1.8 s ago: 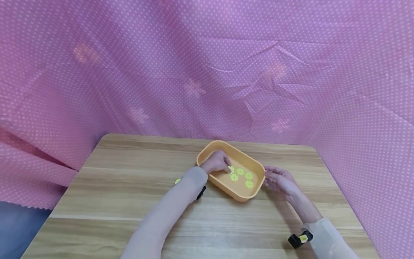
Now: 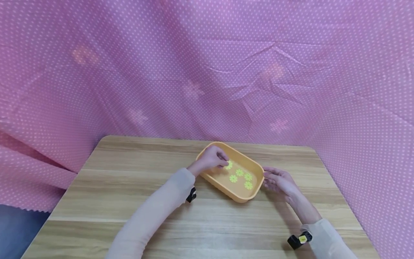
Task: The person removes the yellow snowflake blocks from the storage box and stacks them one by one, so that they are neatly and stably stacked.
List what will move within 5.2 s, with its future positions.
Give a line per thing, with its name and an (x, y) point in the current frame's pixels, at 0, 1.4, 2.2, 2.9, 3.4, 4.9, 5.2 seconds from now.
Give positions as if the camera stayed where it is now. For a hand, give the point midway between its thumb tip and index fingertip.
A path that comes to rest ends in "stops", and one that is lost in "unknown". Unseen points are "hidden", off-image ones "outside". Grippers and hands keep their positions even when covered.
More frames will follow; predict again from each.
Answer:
yellow snowflake block: (228, 165) (212, 155) (200, 157) (188, 163) (181, 169) (178, 181) (178, 181)
left hand: (225, 163) (208, 153) (196, 155) (184, 159) (177, 166) (174, 178) (174, 179)

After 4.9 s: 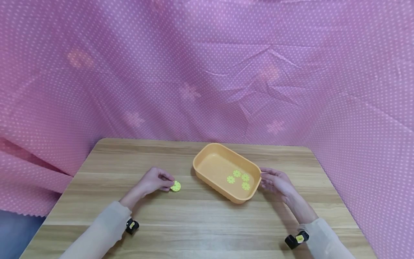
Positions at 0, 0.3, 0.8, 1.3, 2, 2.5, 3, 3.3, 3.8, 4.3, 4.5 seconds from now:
left hand: (172, 183) (172, 184) (173, 185) (172, 185) (171, 177) (182, 171) (200, 167) (212, 166) (224, 168) (228, 172) (229, 173)

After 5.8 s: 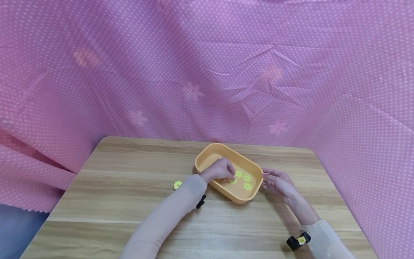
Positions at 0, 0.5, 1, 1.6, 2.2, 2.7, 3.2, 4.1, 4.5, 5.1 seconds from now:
yellow snowflake block: (232, 181) (233, 179) (233, 179) (233, 181) (232, 180) (233, 177) (231, 175) (221, 168) (214, 167) (197, 168)
left hand: (232, 176) (231, 179) (231, 179) (230, 180) (230, 177) (230, 174) (227, 172) (218, 165) (209, 164) (193, 165)

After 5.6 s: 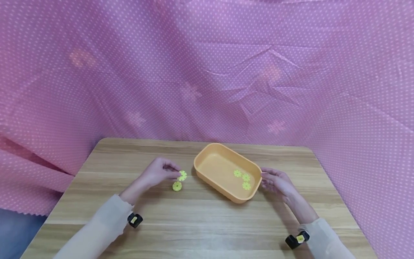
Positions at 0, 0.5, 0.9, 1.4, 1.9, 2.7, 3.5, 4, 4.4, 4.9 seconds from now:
yellow snowflake block: (182, 176) (176, 184) stops
left hand: (178, 172) (172, 181) (173, 184) (174, 184) (174, 184) (176, 171) (203, 166) (222, 167) (229, 169) (231, 169)

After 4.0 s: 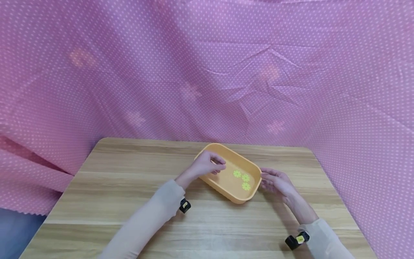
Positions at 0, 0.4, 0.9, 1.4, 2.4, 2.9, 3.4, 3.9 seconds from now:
left hand: (222, 166) (229, 168) (231, 168) (232, 170) stops

